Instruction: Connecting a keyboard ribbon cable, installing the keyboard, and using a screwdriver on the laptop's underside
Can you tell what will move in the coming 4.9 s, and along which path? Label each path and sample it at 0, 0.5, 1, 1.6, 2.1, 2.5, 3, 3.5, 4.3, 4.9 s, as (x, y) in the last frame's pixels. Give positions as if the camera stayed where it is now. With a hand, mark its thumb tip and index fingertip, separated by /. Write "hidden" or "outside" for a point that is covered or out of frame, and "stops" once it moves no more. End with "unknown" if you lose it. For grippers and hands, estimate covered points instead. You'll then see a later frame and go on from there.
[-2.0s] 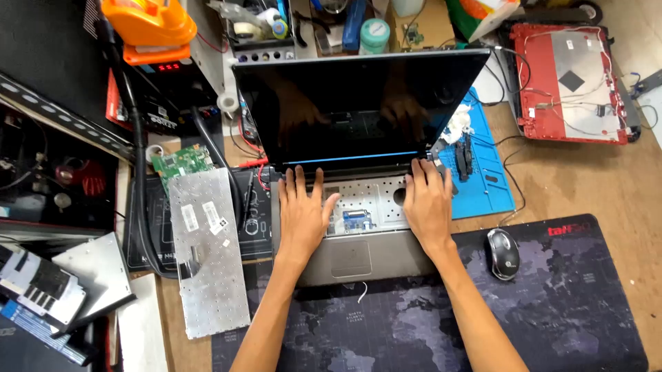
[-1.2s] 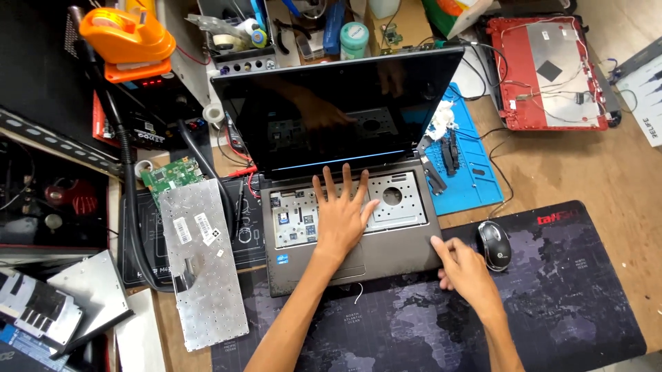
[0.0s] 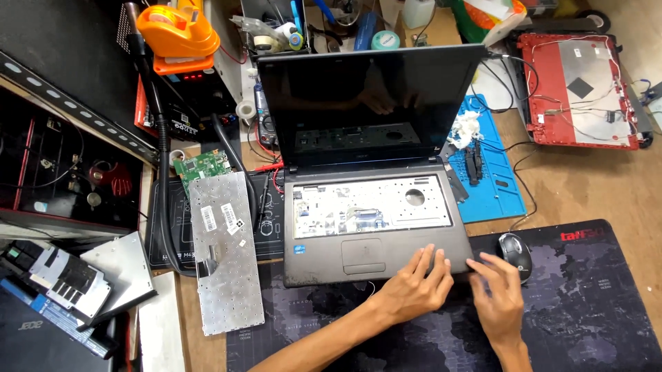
left hand: (444, 275)/(446, 266) (395, 266)/(409, 256) (394, 261)/(395, 252) (315, 264)/(318, 253) (310, 262)/(318, 252) (314, 263)/(322, 254) (311, 286)/(308, 272) (330, 283)/(314, 266) (360, 226)/(348, 196) (348, 221)/(337, 198)
right hand: (474, 274)/(470, 262) (483, 256)/(481, 251) (409, 260)/(408, 254) (413, 256)/(411, 258) (359, 272)/(358, 259) (350, 264)/(342, 262) (347, 283)/(341, 278) (345, 284)/(342, 280) (380, 142)/(379, 128) (359, 102)/(370, 62)

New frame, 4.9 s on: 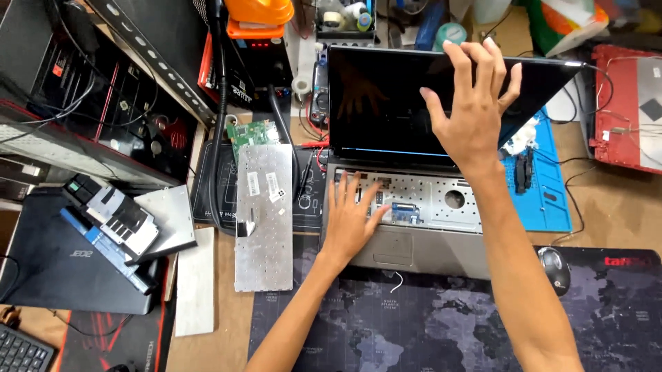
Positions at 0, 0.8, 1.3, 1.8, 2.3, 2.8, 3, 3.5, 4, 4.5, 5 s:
laptop keyboard with silver back: (264, 217) (265, 220) (390, 241) (429, 249) (424, 259) (426, 260) (425, 259) (418, 255) (409, 251) stops
left hand: (388, 208)/(379, 184) (296, 220)/(254, 191) (396, 284)/(413, 231) (416, 255)/(421, 229) (417, 227)/(414, 231) (414, 212)/(416, 219) (402, 213)/(405, 201) (394, 203)/(397, 203) (386, 220)/(395, 218) (385, 221)/(395, 217) (387, 219)/(400, 218)
right hand: (425, 90)/(446, 49) (425, 111)/(453, 56) (491, 225)/(499, 208) (444, 253)/(442, 238) (441, 249)/(439, 242) (425, 225)/(419, 223) (425, 227)/(421, 223) (415, 219)/(417, 219) stops

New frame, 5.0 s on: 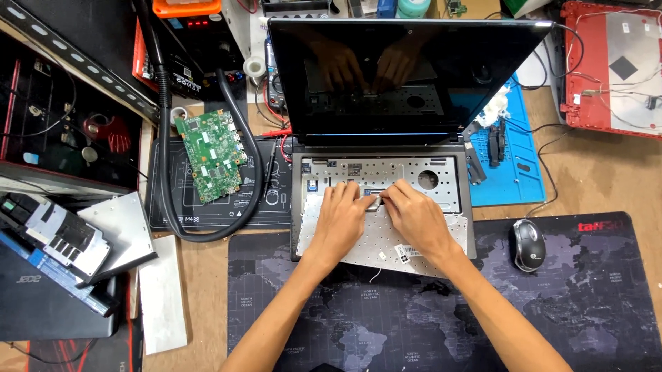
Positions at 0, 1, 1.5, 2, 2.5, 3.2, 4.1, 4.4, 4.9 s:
laptop keyboard with silver back: (383, 237) (382, 234) (381, 236) (382, 237) (387, 228) (385, 177) (379, 182) stops
left hand: (360, 204)/(373, 202) (363, 209)/(376, 202) (361, 206)/(373, 202) (360, 211)/(374, 197) (327, 229)/(341, 203) (312, 188)/(308, 176) (326, 195)/(309, 151) (324, 191)/(304, 159) (316, 193)/(307, 173)
right hand: (386, 199)/(386, 200) (393, 218)/(380, 202) (395, 209)/(380, 196) (376, 287)/(379, 227) (413, 252)/(395, 227) (460, 170)/(478, 140) (429, 184)/(445, 153) (426, 185)/(445, 159) (416, 189)/(445, 164)

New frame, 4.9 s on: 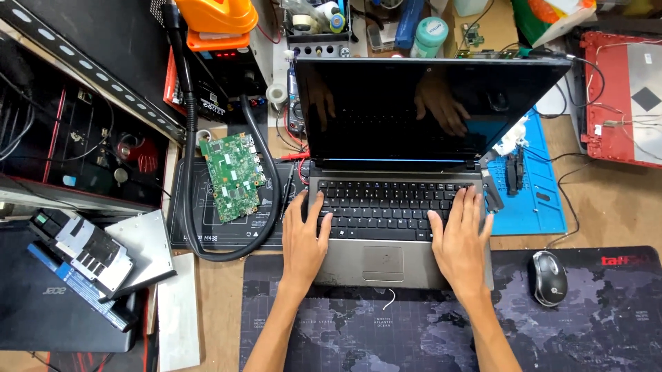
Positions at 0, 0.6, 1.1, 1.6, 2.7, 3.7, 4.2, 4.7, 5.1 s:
Acer laptop: (397, 176) (397, 176) (397, 176) (397, 176) (397, 176) (397, 176) (394, 180) (408, 210) (400, 219)
left hand: (330, 216)/(322, 195) (341, 213)/(324, 194) (384, 214)/(383, 186) (391, 207)/(391, 185) (377, 210)/(371, 188) (375, 211)/(375, 187) (374, 211)/(374, 188) (368, 263)/(360, 242) (339, 302)/(324, 300)
right hand: (430, 215)/(459, 191) (421, 215)/(454, 192) (404, 210)/(418, 182) (402, 210)/(414, 187) (406, 206)/(408, 175) (400, 97)/(439, 38) (417, 110)/(434, 85) (421, 248)/(428, 238) (406, 282)/(411, 273)

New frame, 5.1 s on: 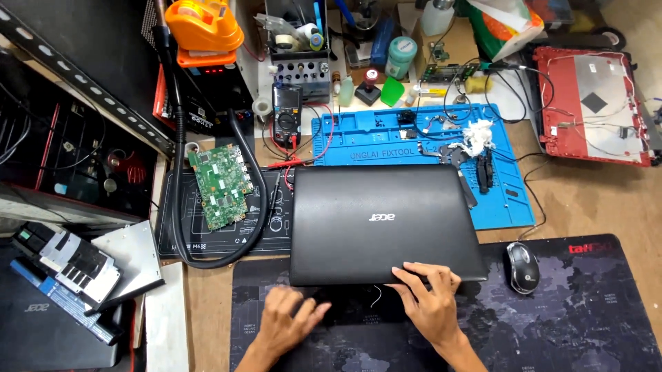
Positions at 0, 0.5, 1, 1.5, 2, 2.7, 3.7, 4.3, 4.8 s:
Acer laptop: (385, 224) (382, 225) (380, 224) (383, 216) (390, 182) (392, 170) (378, 217) (376, 231) (375, 230)
left hand: (328, 304)/(314, 301) (315, 280)/(319, 266) (317, 280)/(320, 266) (318, 273)/(311, 254) (312, 203)/(283, 175) (302, 180)/(282, 153) (307, 203)/(291, 192) (307, 216)/(294, 209) (302, 215)/(289, 196)
right hand: (392, 281)/(396, 270) (386, 287)/(399, 267) (400, 291)/(405, 269) (433, 269)/(444, 251) (476, 199)/(500, 179) (482, 172)/(490, 152) (457, 187)/(461, 188) (442, 202)/(460, 189) (421, 216)/(439, 194)

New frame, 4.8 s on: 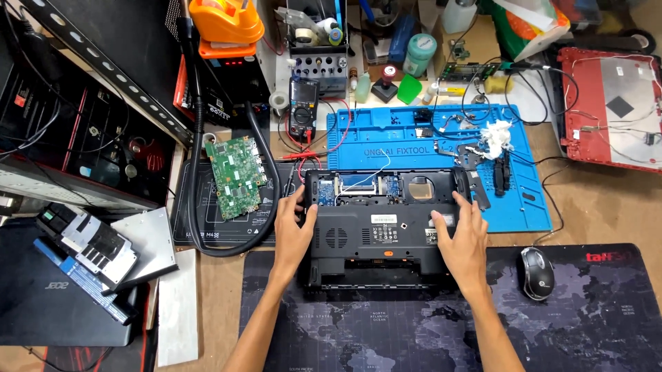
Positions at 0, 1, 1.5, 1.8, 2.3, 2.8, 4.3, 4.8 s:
Acer laptop: (386, 227) (387, 227) (387, 227) (387, 227) (387, 227) (387, 227) (368, 220) (390, 220)
slim black screwdriver: hidden hidden (295, 78) (351, 73) (379, 129) (373, 163) (461, 234) (440, 283)
left hand: (314, 208)/(302, 189) (299, 181)/(307, 158) (299, 178)/(306, 160) (299, 178)/(307, 159) (324, 203)/(330, 188) (398, 304)/(407, 293) (323, 178)/(317, 175) (364, 161)/(363, 165)
right hand: (433, 215)/(453, 193) (340, 151)/(339, 130) (299, 107)/(288, 78) (322, 103)/(327, 69) (377, 139)/(374, 132) (375, 168)/(376, 161) (455, 233)/(439, 249) (434, 278)/(410, 282)

